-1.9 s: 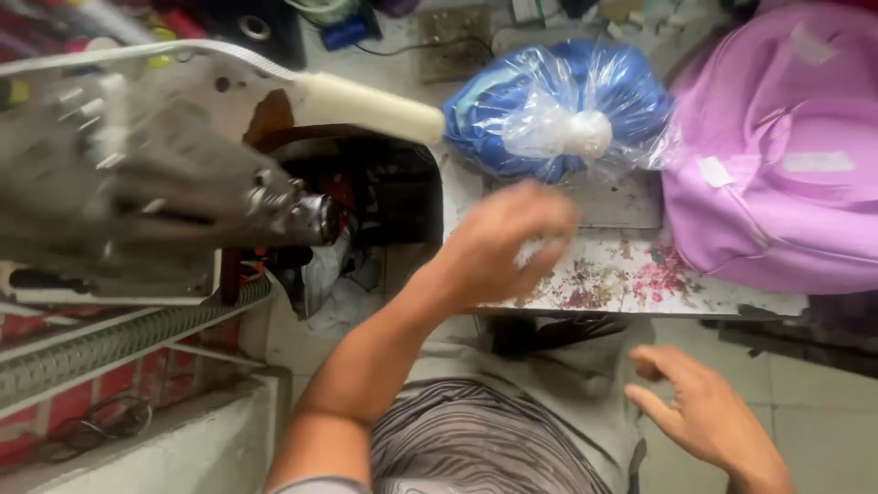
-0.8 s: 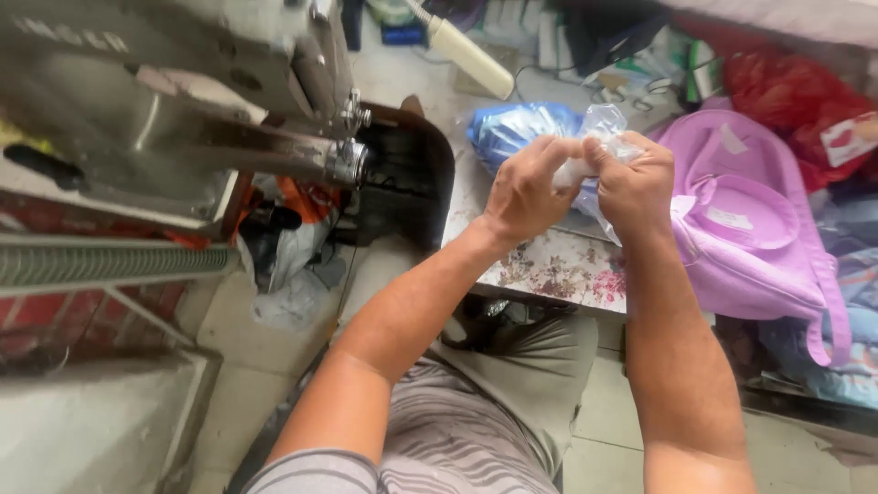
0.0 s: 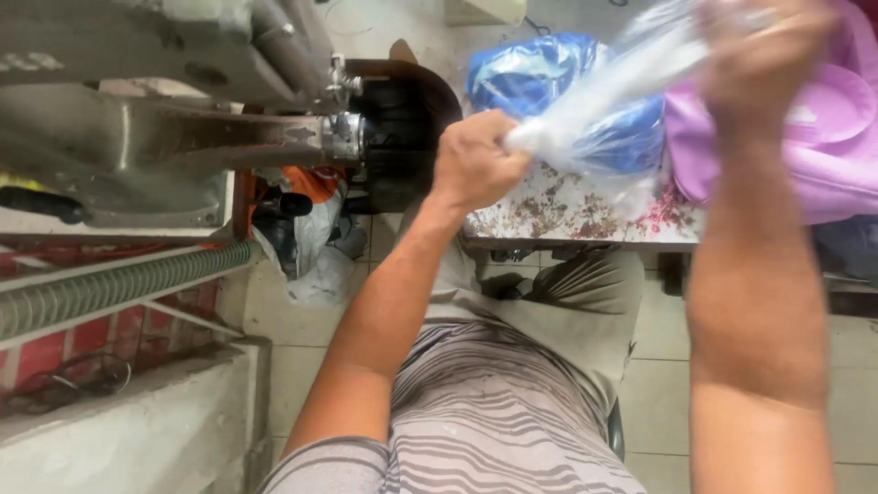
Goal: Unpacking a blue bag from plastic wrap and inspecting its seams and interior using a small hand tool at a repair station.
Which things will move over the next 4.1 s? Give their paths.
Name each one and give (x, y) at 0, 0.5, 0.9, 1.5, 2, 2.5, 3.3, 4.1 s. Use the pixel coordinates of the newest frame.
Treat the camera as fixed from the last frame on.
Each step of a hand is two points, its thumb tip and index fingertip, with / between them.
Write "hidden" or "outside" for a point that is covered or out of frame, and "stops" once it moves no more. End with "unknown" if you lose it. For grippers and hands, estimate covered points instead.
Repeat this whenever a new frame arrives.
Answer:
clear plastic bag: (590, 113) (567, 130) (553, 146) (563, 116) (572, 146) (558, 135) (564, 292) (573, 266)
blue fabric bag: (562, 99) (566, 78) (561, 98) (543, 70) (561, 81) (568, 69) hidden (558, 67)
left hand: (514, 147)/(511, 149) (551, 186)/(552, 110) (545, 243)/(538, 203) (539, 258)/(523, 242) (507, 117)/(529, 109) (501, 127)/(516, 111) (471, 316)/(450, 277) (628, 432)/(629, 439)
right hand: (679, 40)/(694, 60) (595, 193)/(596, 132) (562, 227)/(574, 233) (623, 112)/(618, 53) (586, 230)/(610, 194) (536, 359)/(529, 348) (691, 377)/(715, 349) (554, 174)/(553, 133)

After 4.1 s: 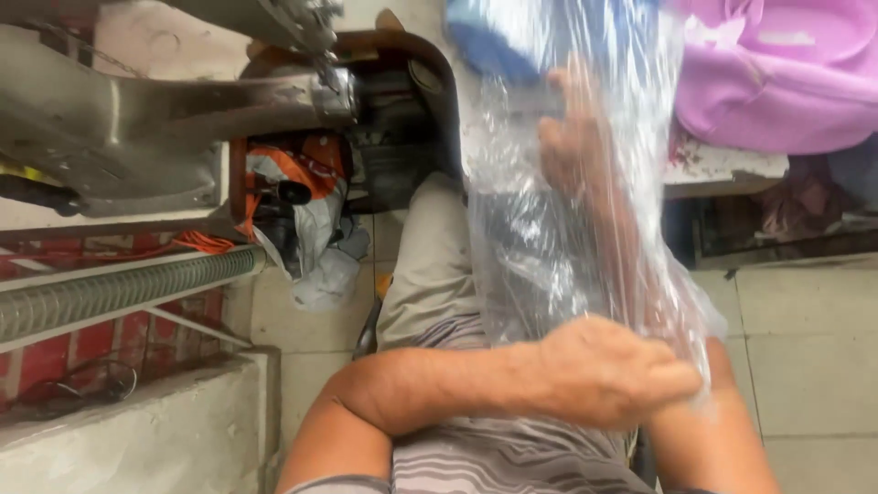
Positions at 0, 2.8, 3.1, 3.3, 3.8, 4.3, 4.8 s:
clear plastic bag: (583, 192) outside outside stops
blue fabric bag: (549, 34) hidden outside (706, 21) (534, 103) (571, 71) (593, 66)
dark blue zipper strip: hidden hidden hidden outside (513, 77) (621, 17) outside
left hand: (658, 370)/(660, 377) outside (634, 7)/outside (546, 70)/(544, 34) (494, 146)/(481, 94) (490, 124)/(499, 111) (544, 163)/(554, 104)

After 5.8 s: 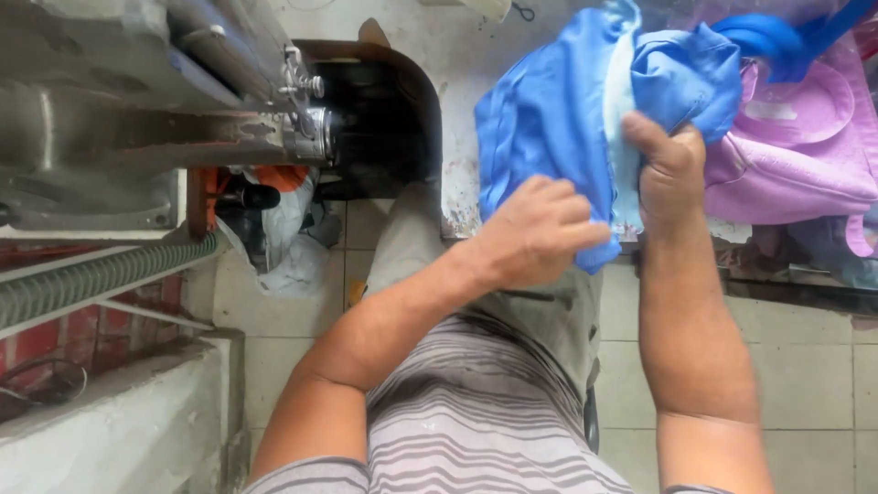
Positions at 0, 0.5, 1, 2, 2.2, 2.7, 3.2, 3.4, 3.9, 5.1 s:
blue fabric bag: (590, 130) (656, 187) (674, 200) (590, 171) (598, 154) (604, 207) (599, 139) (566, 132) (539, 142) (661, 192)
left hand: (576, 230)/(597, 239) (571, 116)/(538, 26) (615, 114)/(604, 99) (526, 32)/(529, 15) (573, 3)/outside (607, 135)/(686, 87) (488, 88)/(512, 78) (540, 178)/(524, 158) (495, 194)/(499, 190) (547, 140)/(547, 111)
right hand: (658, 107)/(640, 95) (733, 233)/(709, 179) (776, 192)/(780, 161) (664, 203)/(676, 192) (670, 208)/(677, 192) (659, 138)/(677, 119) (780, 63)/(801, 53) (672, 169)/(685, 167) (583, 220)/(587, 206) (854, 204)/outside

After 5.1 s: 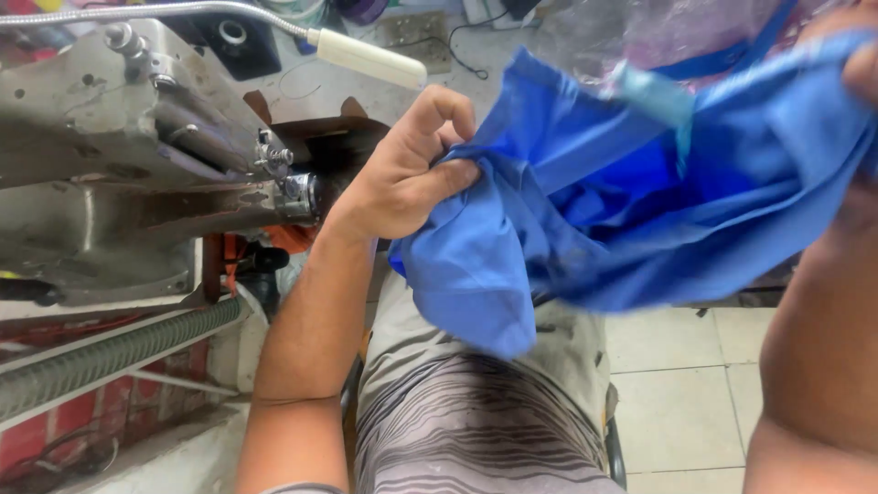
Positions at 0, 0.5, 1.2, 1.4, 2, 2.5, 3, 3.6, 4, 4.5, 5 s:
blue fabric bag: (617, 199) (559, 213) (557, 216) (566, 225) (527, 259) (543, 255) (536, 243) (538, 253) (545, 254) (526, 273) (524, 275)
left hand: (477, 162)/(467, 138) (461, 125)/(499, 122) (385, 268)/(391, 274) (352, 375)/(371, 370) (529, 212)/(530, 197) (514, 218)/(499, 203) (542, 206)/(570, 165) (553, 229)/(573, 210) (552, 243)/(559, 215) (531, 251)/(530, 266) (527, 249)/(518, 243)
right hand: (833, 189)/(853, 169) (645, 144)/(665, 101) (647, 104)/(638, 115) (681, 102)/(671, 106) (603, 213)/(600, 138) (676, 223)/(675, 211) (605, 202)/(599, 176) (600, 250)/(571, 181) (593, 233)/(596, 196) (589, 258)/(582, 271) (577, 245)/(573, 245)

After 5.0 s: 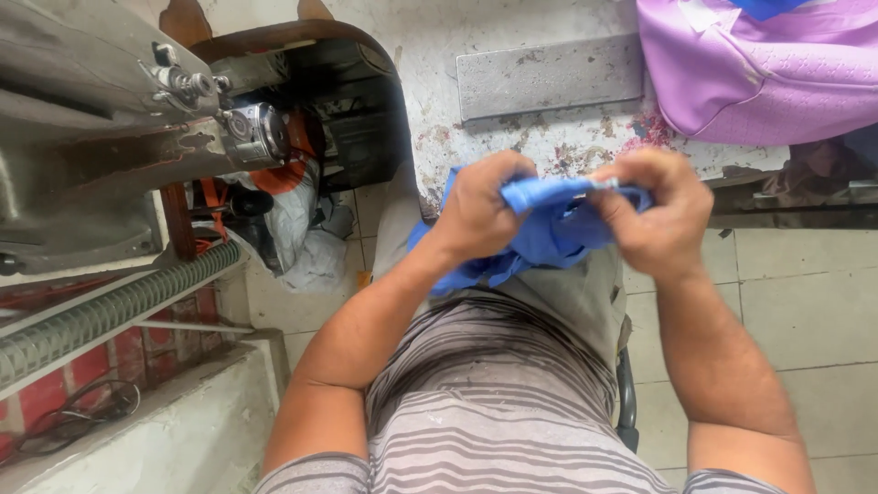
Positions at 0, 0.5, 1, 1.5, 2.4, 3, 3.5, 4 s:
blue fabric bag: (535, 231) (529, 215) (518, 216) (520, 211) (523, 195) (537, 189) (526, 187) (510, 175)
left hand: (539, 199)/(529, 189) (527, 181)/(538, 162) (540, 158)/(536, 122) (544, 138)/(539, 113) (527, 108)/(523, 103) (441, 24)/(404, 51) (452, 9)/(418, 19) (443, 20)/(418, 8)
right hand: (600, 185)/(596, 187) (582, 167)/(592, 126) (551, 169)/(572, 125) (557, 165)/(574, 121) (585, 126)/(608, 123) (870, 259)/(865, 257) (785, 238)/(810, 233) (612, 209)/(625, 207)

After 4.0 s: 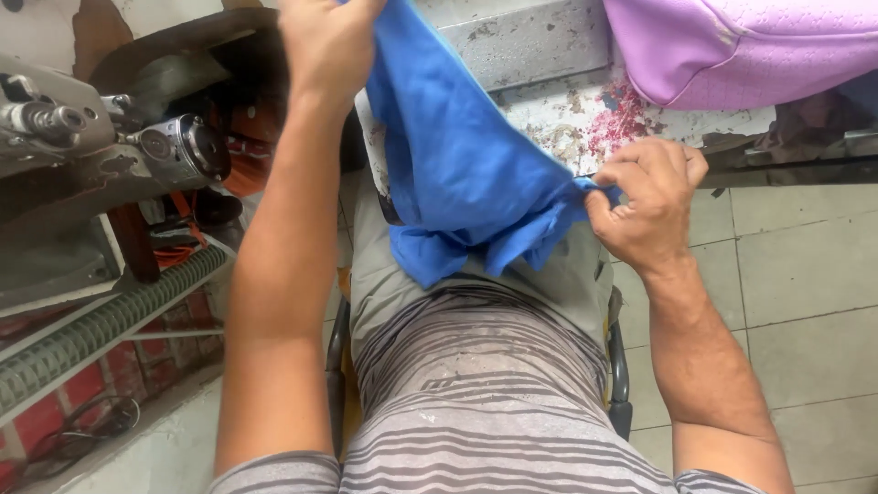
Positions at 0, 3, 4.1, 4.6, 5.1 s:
blue fabric bag: (473, 165) (460, 179) (473, 178) (436, 234) (553, 112)
left hand: (373, 1)/outside outside/(464, 1) (362, 160)/(333, 119) (343, 139)/(350, 137) (595, 65)/(605, 17)
right hand: (589, 188)/(602, 185) (546, 260)/(550, 274) (565, 237)/(564, 247) (548, 273)/(542, 276) (429, 162)/(439, 153)

